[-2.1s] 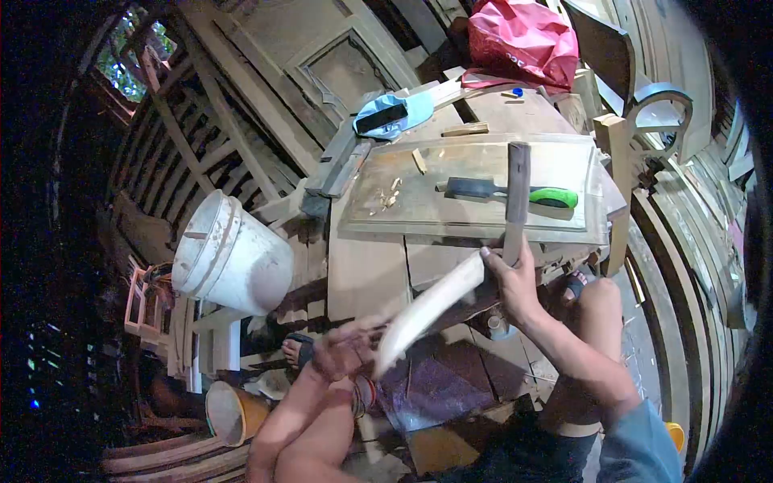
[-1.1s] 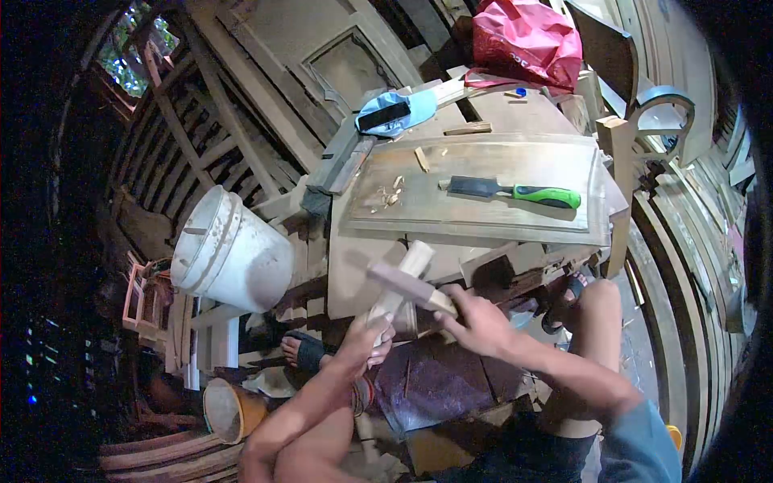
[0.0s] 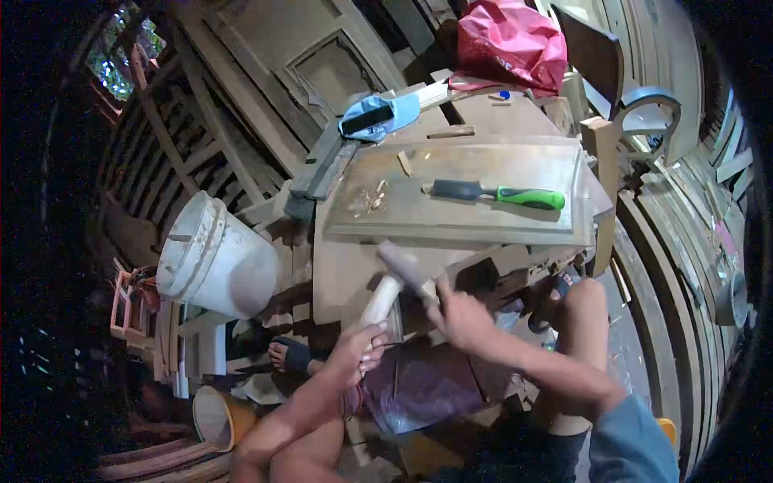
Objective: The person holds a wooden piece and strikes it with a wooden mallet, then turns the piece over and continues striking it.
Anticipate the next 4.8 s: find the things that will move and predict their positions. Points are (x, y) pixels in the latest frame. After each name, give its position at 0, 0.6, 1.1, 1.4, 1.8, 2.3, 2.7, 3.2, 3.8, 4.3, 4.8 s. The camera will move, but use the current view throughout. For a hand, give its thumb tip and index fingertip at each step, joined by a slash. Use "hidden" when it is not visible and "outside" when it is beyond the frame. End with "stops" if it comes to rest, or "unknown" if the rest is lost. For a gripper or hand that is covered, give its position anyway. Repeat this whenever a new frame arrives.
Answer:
flat wooden sanding stick: (411, 273) (411, 275) (412, 267) (412, 274) (392, 310) (414, 272) (388, 322) (404, 286) (397, 293) (408, 263) (394, 296)
left hand: (383, 326)/(385, 328) (360, 314)/(383, 330) (356, 314)/(381, 331) (355, 315)/(378, 330) (349, 311)/(372, 328) (351, 312)/(367, 331) (352, 313)/(367, 330) (373, 327)/(367, 321) (375, 327)/(358, 311) stops
right hand: (427, 313)/(442, 297) (427, 314)/(441, 296) (430, 311)/(442, 294) (427, 315)/(439, 293) (418, 335)/(430, 313) (428, 316)/(440, 295) (420, 339)/(433, 320) (425, 328)/(434, 311) (423, 326)/(432, 310) (425, 311)/(435, 297) (421, 318)/(431, 297)

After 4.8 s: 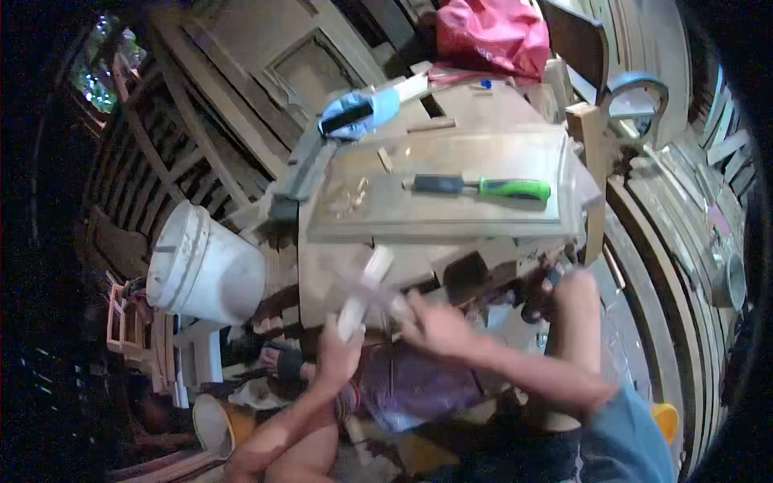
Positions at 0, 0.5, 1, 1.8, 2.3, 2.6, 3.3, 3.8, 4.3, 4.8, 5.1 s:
pale wooden piece: (362, 296) (365, 292) (358, 296) (357, 302) (356, 304) (354, 303) (369, 296) (375, 307) (373, 308) (368, 306) (366, 307)
flat wooden sanding stick: (378, 297) (372, 316) (386, 278) (395, 271) (397, 265) (394, 264) (380, 308) (396, 295) (400, 275) (394, 283) (396, 261)
left hand: (361, 328)/(344, 317) (359, 329)/(341, 316) (360, 331)/(347, 324) (342, 316)/(359, 329) (335, 319)/(354, 336) (349, 332)/(340, 327) (358, 335)/(344, 317) (371, 346)/(350, 334) (372, 344)/(364, 338) (365, 343)/(351, 340) (358, 342)/(342, 342)
right hand: (406, 318)/(417, 296) (404, 334)/(411, 311) (403, 322)/(419, 306) (410, 316)/(423, 301) (414, 312)/(426, 300) (411, 310)/(422, 294) (420, 325)/(428, 305) (424, 326)/(429, 310) (420, 314)/(430, 297) (419, 311)/(427, 290) (420, 307)/(428, 288)

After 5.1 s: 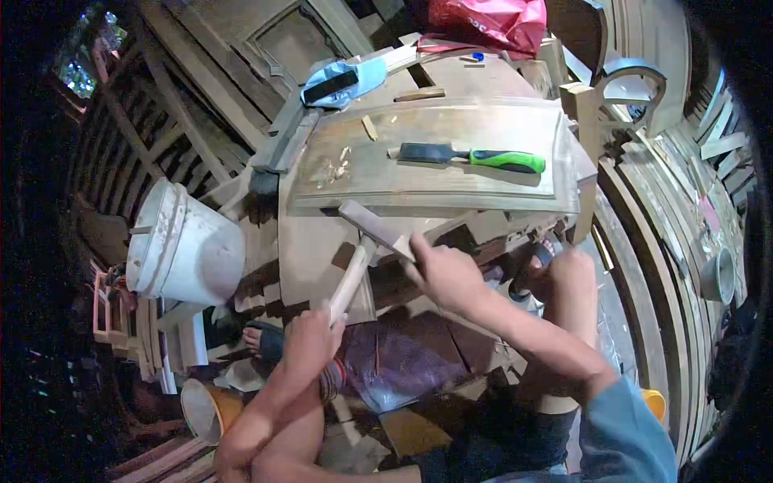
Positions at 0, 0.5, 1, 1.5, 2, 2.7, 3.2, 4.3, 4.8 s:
flat wooden sanding stick: (380, 233) (382, 245) (361, 293) (362, 299) (379, 247) (367, 296) (355, 307) (360, 303) (375, 252)
left hand: (341, 321)/(324, 320) (332, 313)/(325, 312) (346, 320)/(329, 315) (350, 330)/(338, 325) (352, 330)/(340, 326) (350, 328)/(343, 336) (339, 331)/(322, 324) (341, 333)/(329, 328) (344, 336)/(331, 335)
right hand: (406, 283)/(415, 262) (410, 283)/(418, 264) (398, 306)/(409, 284) (397, 321)/(405, 299) (396, 293)/(412, 276) (391, 303)/(412, 290) (389, 316)/(408, 301) (388, 328)/(402, 308) (392, 306)/(412, 295)

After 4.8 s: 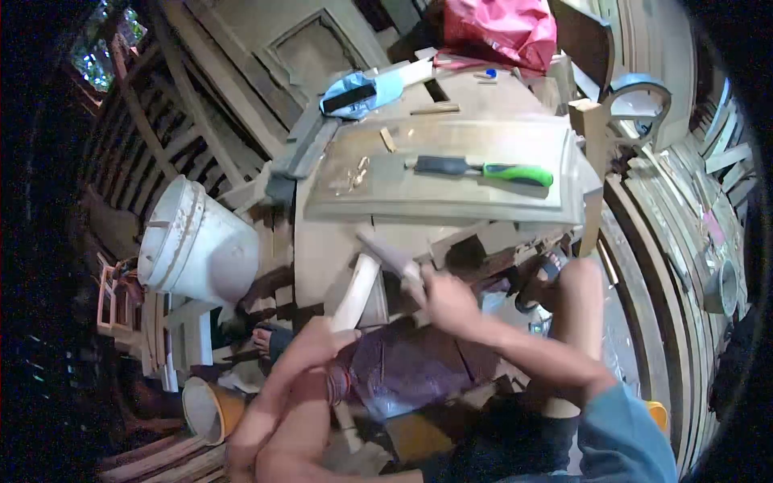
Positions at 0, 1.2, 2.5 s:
flat wooden sanding stick: (391, 257) (369, 302) (387, 285)
left hand: (358, 337)/(344, 337) (345, 329)/(328, 327) (350, 338)/(337, 331)

